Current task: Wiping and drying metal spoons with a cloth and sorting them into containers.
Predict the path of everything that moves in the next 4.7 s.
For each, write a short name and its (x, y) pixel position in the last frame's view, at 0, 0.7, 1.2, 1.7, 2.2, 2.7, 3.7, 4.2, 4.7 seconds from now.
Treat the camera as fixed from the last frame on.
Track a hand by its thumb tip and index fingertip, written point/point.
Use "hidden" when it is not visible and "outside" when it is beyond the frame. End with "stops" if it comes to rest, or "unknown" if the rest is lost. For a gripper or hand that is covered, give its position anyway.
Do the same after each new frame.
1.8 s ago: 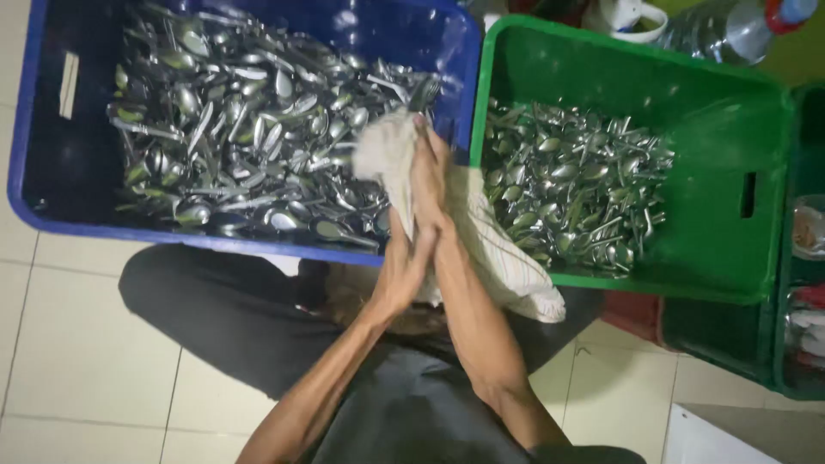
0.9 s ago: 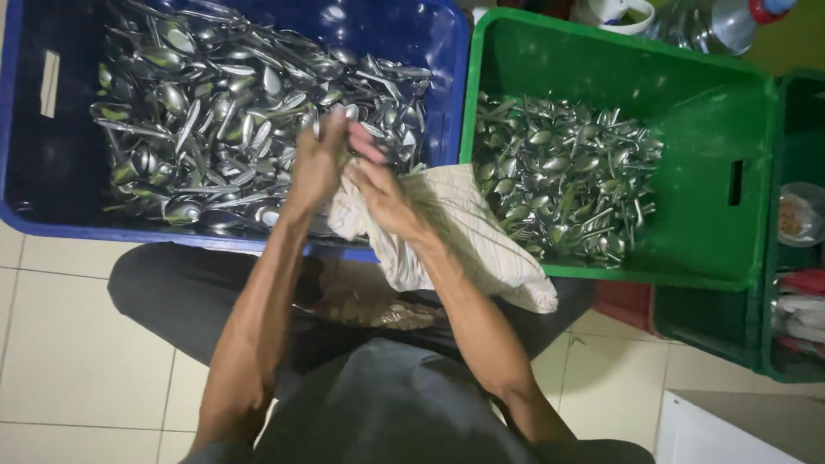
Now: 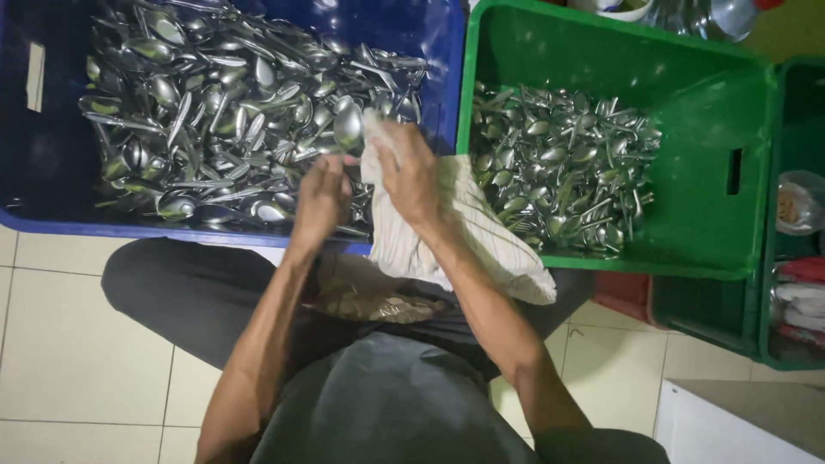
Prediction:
metal spoon: (347, 148) (343, 176) (370, 156) (338, 211) (351, 172) (334, 193) hidden hidden hidden
left hand: (330, 159)/(355, 162) (352, 190)/(358, 183) (352, 183)/(356, 171) (297, 139)/(340, 135) (332, 125)/(356, 135) (307, 137)/(334, 139) (234, 122)/(236, 132) (272, 145)/(275, 128) (311, 139)/(303, 123)
right hand: (377, 141)/(376, 123) (341, 155)/(335, 147) (373, 143)/(378, 143) (374, 159)/(361, 139) (355, 179)/(351, 171) (346, 187)/(341, 173) (355, 220)/(352, 211) (357, 219)/(358, 209) (364, 203)/(360, 202)

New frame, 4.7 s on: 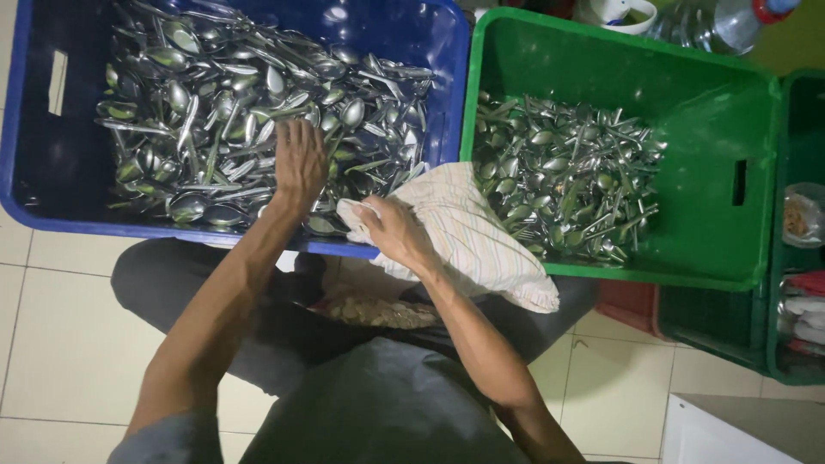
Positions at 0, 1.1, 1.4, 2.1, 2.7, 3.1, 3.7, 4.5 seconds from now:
metal spoon: hidden (354, 172) (360, 184) (349, 171) (356, 159) (368, 172) (388, 133) (337, 177)
left hand: (316, 148)/(309, 132) (351, 182)/(355, 196) (359, 194)/(356, 206) (341, 185)/(352, 197) (341, 186)/(355, 204) (360, 188)/(374, 208) (408, 191)/(380, 154) (303, 118)/(332, 141)
right hand: (364, 211)/(362, 210) (372, 153)/(365, 140) (371, 147)/(366, 141) (377, 150)/(377, 134) (407, 132)/(406, 122) (386, 134)/(387, 132) (385, 141)/(377, 141) (367, 195)/(372, 203)

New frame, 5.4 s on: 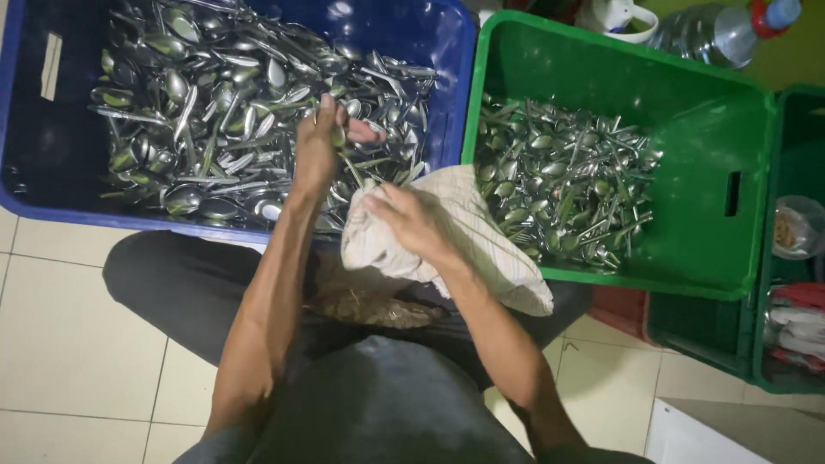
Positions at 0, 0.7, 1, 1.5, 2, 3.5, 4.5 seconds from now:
metal spoon: (348, 160) (339, 145) (359, 169) (367, 172) (362, 172) (286, 164) hidden
left hand: (323, 95)/(339, 124) (343, 153)/(362, 170) (352, 177)/(375, 191) (362, 200)/(375, 191) (359, 151)/(356, 135) (216, 127)/(235, 129) (367, 126)/(367, 124)
right hand: (372, 202)/(379, 198) (393, 159)/(401, 136) (372, 141)/(371, 142) (382, 139)/(372, 125) (371, 168)/(371, 157) (380, 194)/(372, 185) (376, 207)/(374, 202)

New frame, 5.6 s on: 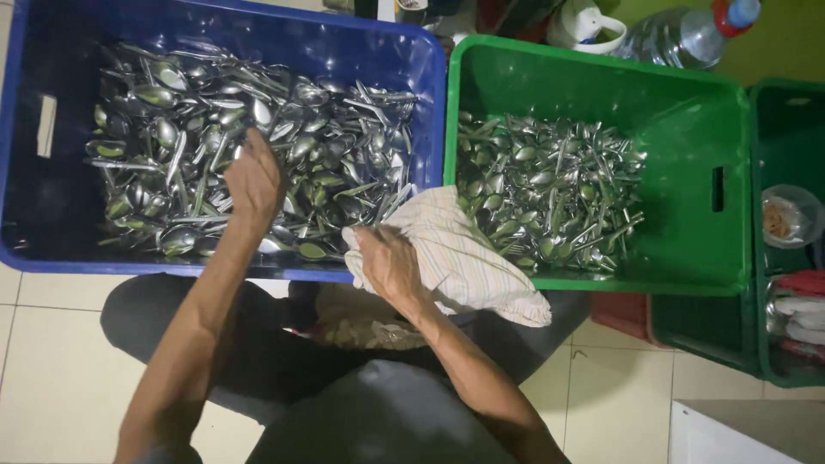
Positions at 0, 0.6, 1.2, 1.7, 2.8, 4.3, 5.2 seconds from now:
white striped cloth: (445, 255) (437, 253) (438, 252) (439, 251) (439, 250) (432, 252) (409, 248)
metal spoon: hidden (340, 183) (343, 201) (336, 182) (375, 156) (292, 182) (315, 171)
left hand: (261, 156)/(251, 135) (324, 206)/(338, 227) (332, 216)/(336, 235) (323, 217)/(340, 221) (328, 183)/(320, 159) (319, 179)/(330, 191) (341, 193)/(339, 185)
right hand: (357, 241)/(352, 232) (369, 174)/(367, 146) (355, 166)/(348, 158) (343, 174)/(336, 163) (365, 168)/(373, 168) (392, 211)/(397, 188) (382, 213)/(374, 192)

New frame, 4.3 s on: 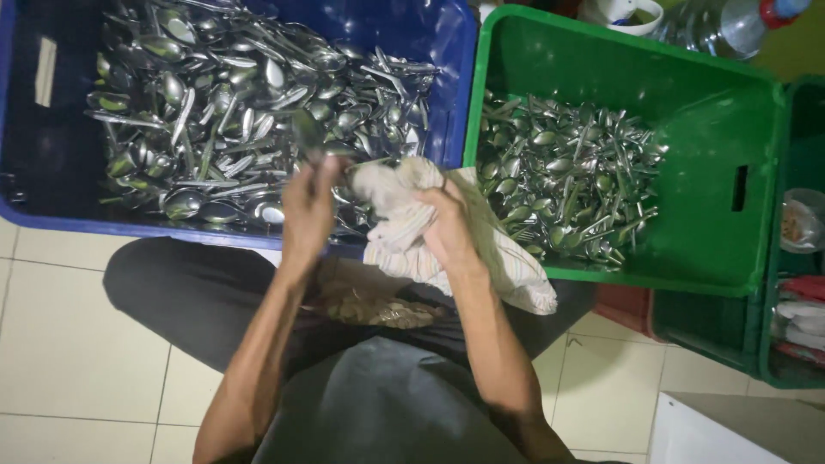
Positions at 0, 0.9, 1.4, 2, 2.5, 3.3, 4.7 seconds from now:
white striped cloth: (451, 235) (430, 230) (453, 232) (453, 231) (455, 229) (456, 239) (460, 235)
metal spoon: (311, 152) (338, 142) (355, 178) (353, 182) (349, 187) (372, 191) hidden
left hand: (340, 151)/(349, 164) (364, 168)/(362, 159) (360, 202)/(376, 221) (349, 197)/(360, 189) (355, 203)/(345, 174) (348, 182)/(330, 173) (293, 46)/(310, 20)
right hand: (413, 190)/(418, 165) (404, 191)/(395, 167) (354, 170)/(348, 151) (368, 172)/(370, 166) (367, 181)/(372, 174) (350, 176)/(368, 176) (352, 234)/(363, 231)

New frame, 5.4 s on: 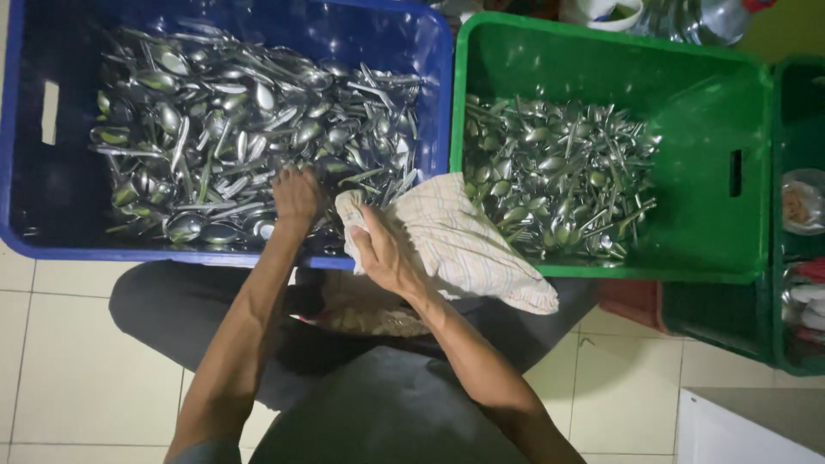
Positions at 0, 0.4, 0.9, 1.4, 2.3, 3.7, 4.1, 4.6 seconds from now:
small metal spoon: hidden (323, 167) (347, 173) (342, 182) (347, 175) stops
left hand: (307, 177)/(305, 180) (317, 171)/(328, 176) (342, 186)/(352, 195) (341, 188)/(350, 195) (338, 190)/(344, 186) (355, 184)/(352, 179) (340, 157)/(338, 142) (314, 141)/(335, 134)
right hand: (351, 228)/(352, 209) (402, 140)/(406, 120) (359, 160)/(351, 141) (353, 177)/(336, 161) (361, 164)/(360, 150) (346, 150)/(370, 144) (347, 188)/(352, 205) (354, 195)/(340, 186)

